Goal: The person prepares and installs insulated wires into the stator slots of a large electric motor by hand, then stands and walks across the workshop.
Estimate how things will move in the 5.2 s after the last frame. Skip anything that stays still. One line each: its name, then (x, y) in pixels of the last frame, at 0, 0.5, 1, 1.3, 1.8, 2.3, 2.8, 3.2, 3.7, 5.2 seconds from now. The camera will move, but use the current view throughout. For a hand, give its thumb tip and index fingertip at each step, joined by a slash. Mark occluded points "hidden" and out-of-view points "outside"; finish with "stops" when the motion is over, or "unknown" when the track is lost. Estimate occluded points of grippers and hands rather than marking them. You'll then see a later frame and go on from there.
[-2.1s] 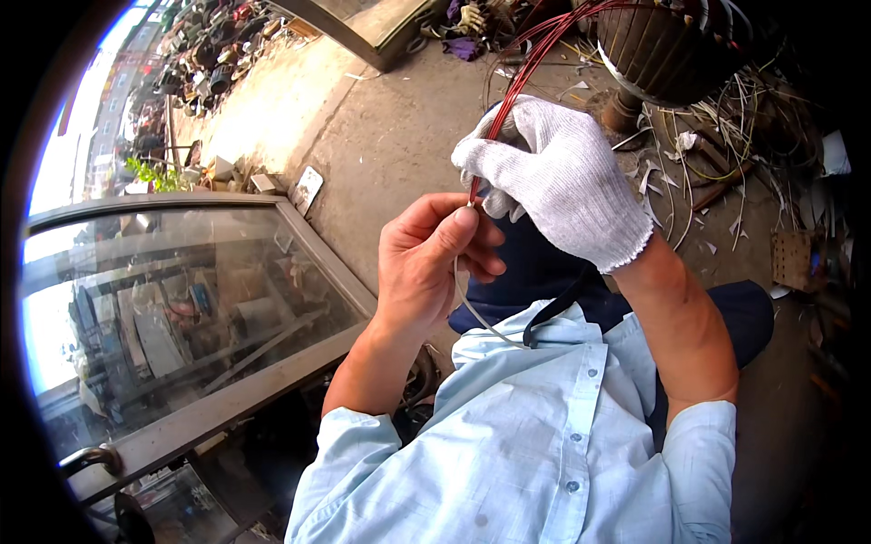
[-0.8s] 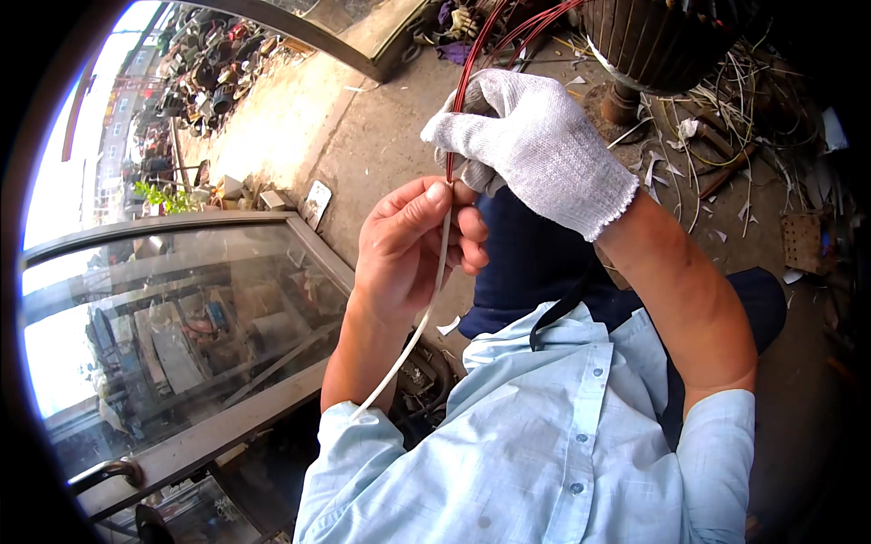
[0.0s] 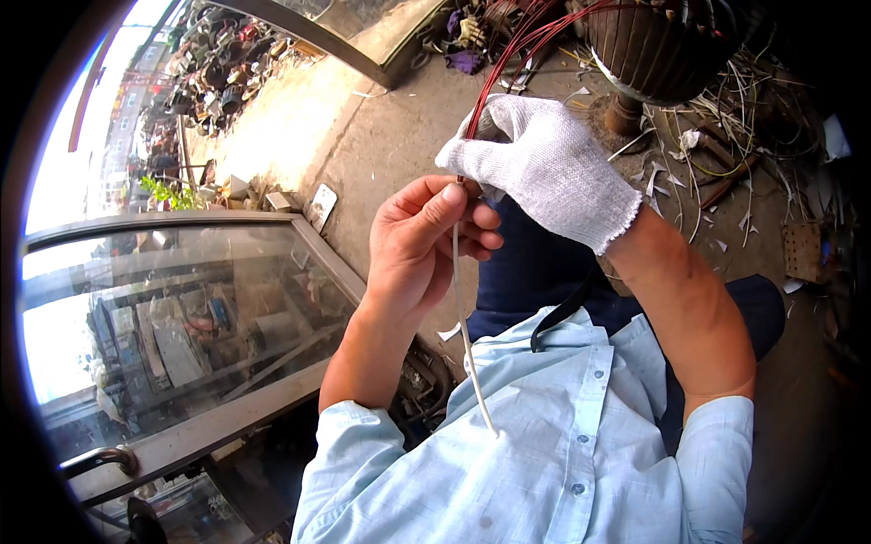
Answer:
white insulating sleeve: (461, 313) (425, 261) (436, 252) (439, 239) (460, 225) (473, 209) (485, 181) (490, 169) (505, 151) (532, 169)
bundle of red copper wires: (493, 79) (510, 42) (563, 21) (577, 11) (573, 17) (588, 10) (585, 12) (593, 23) (597, 22) (620, 56)
left hand: (446, 185)/(469, 189) (451, 110)/(470, 123) (462, 106)/(475, 152) (487, 81)/(488, 131) (506, 72)/(510, 118) (486, 115)/(493, 169) (510, 79)/(513, 134) (507, 107)/(503, 167) (530, 81)/(524, 139) (596, 63)/(605, 97)
right hand: (459, 155)/(457, 152) (469, 57)/(456, 76) (536, 13)/(522, 29) (540, 6)/(526, 24) (538, 19)/(528, 35) (552, 10)/(538, 25) (550, 13)/(537, 27) (584, 5)/(572, 14) (587, 5)/(578, 17) (643, 15)/(631, 17)

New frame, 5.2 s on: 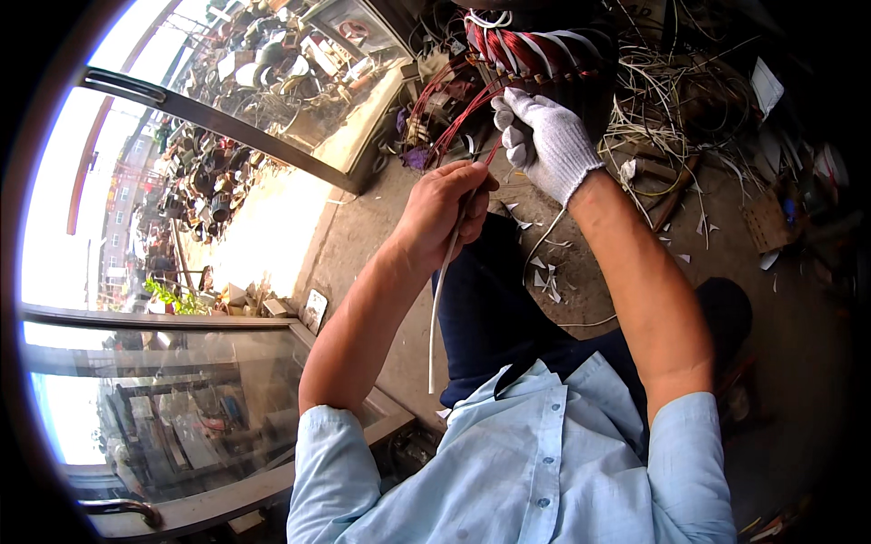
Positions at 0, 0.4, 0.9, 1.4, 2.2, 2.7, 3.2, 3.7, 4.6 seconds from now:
white insulating sleeve: (446, 258) (455, 266) (458, 256) (459, 254) (463, 248) (466, 236) (475, 238) (479, 224) (478, 216)
bundle of red copper wires: (498, 140) (491, 151) (494, 156) (488, 176) (477, 200) (474, 196) (478, 205) (480, 217) (477, 216)
left hand: (478, 157)/(491, 182) (466, 205)/(486, 228) (477, 179)/(489, 206) (449, 258)/(463, 290) (451, 260)/(463, 293) (459, 242)/(472, 275) (466, 252)/(480, 284) (472, 231)/(488, 261) unknown
right hand: (512, 92)/(503, 98) (496, 111)/(489, 115) (502, 100)/(493, 105) (504, 112)/(489, 119) (461, 185)/(453, 195) (455, 191)/(449, 204) (470, 153)/(463, 156) (467, 167)/(461, 172) (464, 175)/(460, 181)

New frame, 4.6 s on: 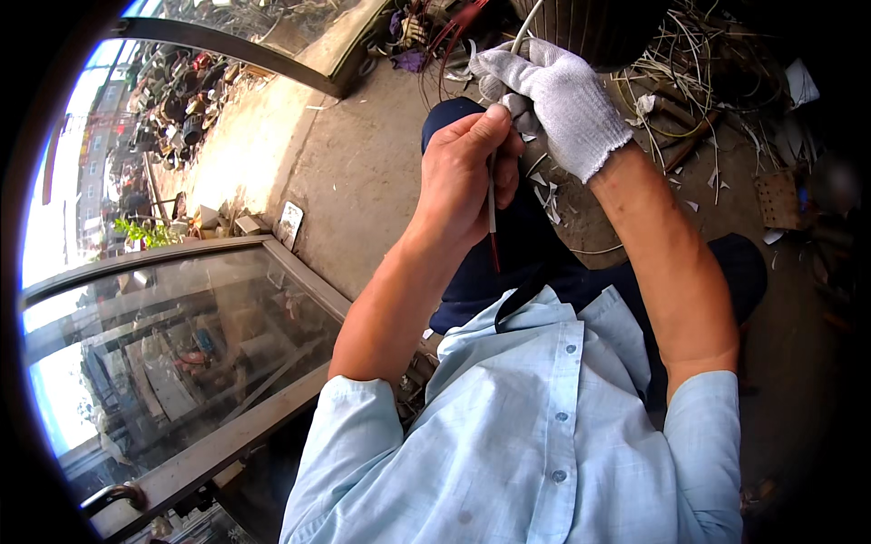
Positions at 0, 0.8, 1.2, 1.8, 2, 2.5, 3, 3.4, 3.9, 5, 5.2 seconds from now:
white insulating sleeve: (497, 109) (477, 98) (451, 88) (496, 116) (499, 114) (673, 160) (487, 76) (552, 66) hidden hidden hidden
bundle of red copper wires: (497, 109) (476, 106) (447, 94) (486, 121) (490, 123) (661, 174) (461, 127) (540, 137) hidden hidden hidden
right hand: (490, 53)/(481, 62) outside/(498, 4) (471, 144)/(440, 98) (441, 195)/(475, 167) (480, 106)/(527, 85) (685, 92)/(660, 76) (709, 137)/(720, 62) outside unknown

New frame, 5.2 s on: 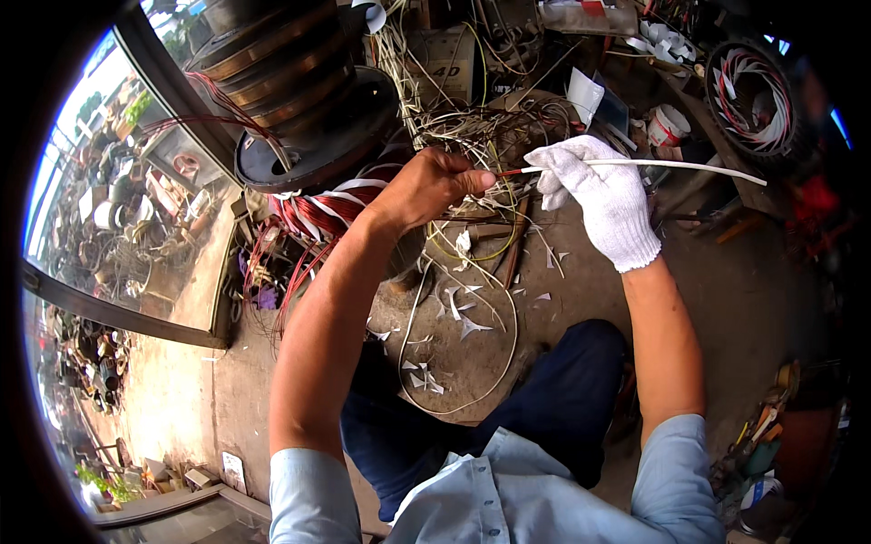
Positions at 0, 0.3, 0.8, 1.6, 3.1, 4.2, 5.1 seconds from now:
white insulating sleeve: (642, 162) (604, 128) (612, 130) (608, 153) (632, 226) (556, 164) (508, 180)
bundle of red copper wires: (599, 162) (574, 132) (614, 130) (618, 153) (612, 217) (592, 179) (578, 195)
left hand: (496, 180)/(472, 197) (481, 170)/(446, 199) (466, 183)/(427, 200) (507, 171)/(485, 154) (770, 352)/(748, 333) (539, 176)/(493, 190) (588, 208)/(527, 196)
right hand: (554, 152)/(535, 159) (579, 117)/(552, 130) (785, 130)/(748, 121) (804, 174)/(768, 174) unknown

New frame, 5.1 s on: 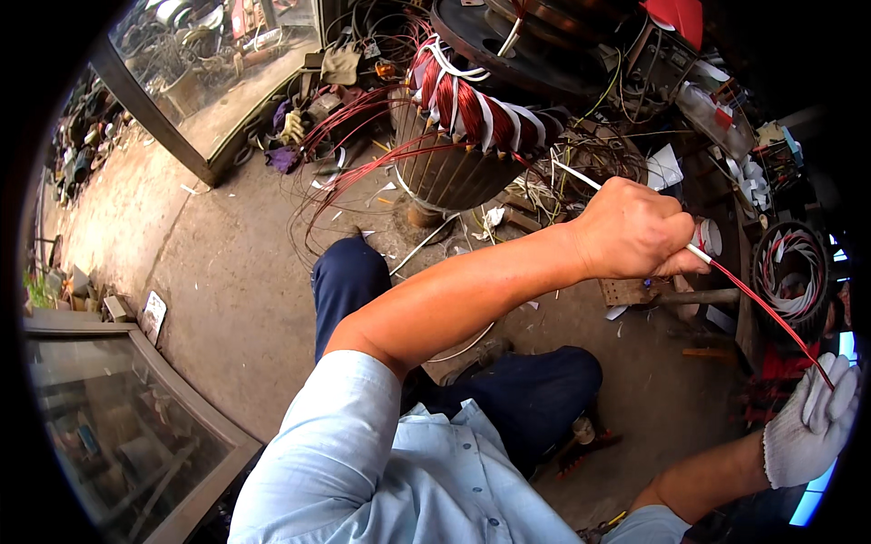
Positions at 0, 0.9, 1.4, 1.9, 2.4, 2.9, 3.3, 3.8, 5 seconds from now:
white insulating sleeve: (633, 207) (614, 180) (641, 205) (727, 159) (553, 215) (597, 256) (580, 237) (542, 195) (525, 145)
bundle of red copper wires: (714, 264) (705, 234) (734, 275) (736, 58) (378, 118) (472, 201) (483, 188) (482, 143) (449, 82)
left hand: (689, 271)/(660, 233) (627, 172)/(591, 170) (735, 270)/(706, 249) (764, 128)/(729, 105) outside (448, 122)/(464, 116) (496, 128)/(495, 123) (470, 78)/(461, 62) (483, 28)/(454, 15)

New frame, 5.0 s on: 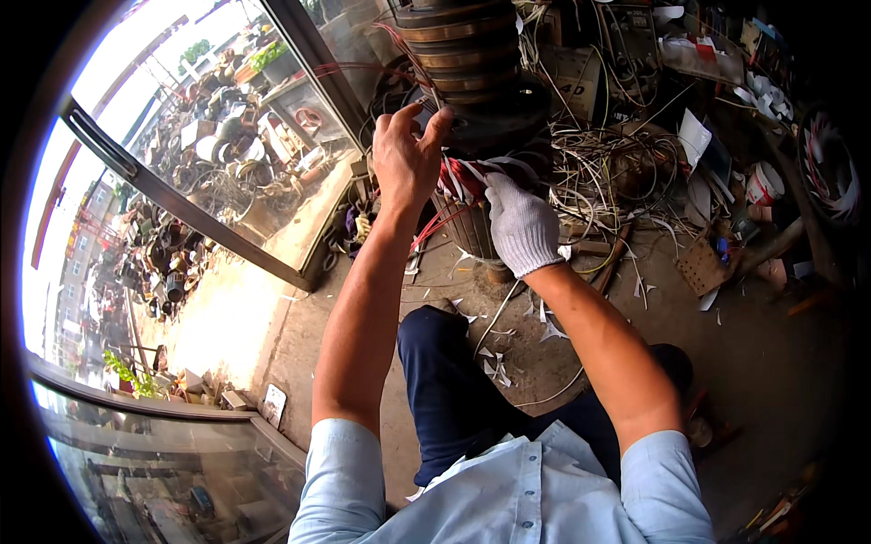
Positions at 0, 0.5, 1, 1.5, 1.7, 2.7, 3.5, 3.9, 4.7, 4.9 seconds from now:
white insulating sleeve: (524, 184) (549, 198) (503, 170) (486, 168) (487, 161) (513, 161) (499, 160) (481, 155) (472, 160) (472, 159)
bundle of red copper wires: (452, 159) (445, 153) (422, 74) (399, 62) (407, 53) (427, 54) (427, 54) (427, 54) (365, 105) (358, 103)
left hand: (440, 115)/(420, 112) (431, 81)/(423, 88) (374, 2)/(376, 4) outside outside (490, 172)/(498, 152) (473, 193)/(481, 155) (485, 196)/(483, 161) (451, 102)/(440, 113) (435, 94)/(439, 106)
right hand: (492, 189)/(492, 177) (519, 233)/(521, 223) (478, 183)/(488, 186) (485, 170)/(492, 172) (494, 165)/(497, 164) (525, 175)/(537, 169) (519, 180)/(526, 162) (496, 176)/(492, 151) (490, 180)/(482, 152) (491, 182)/(484, 151)

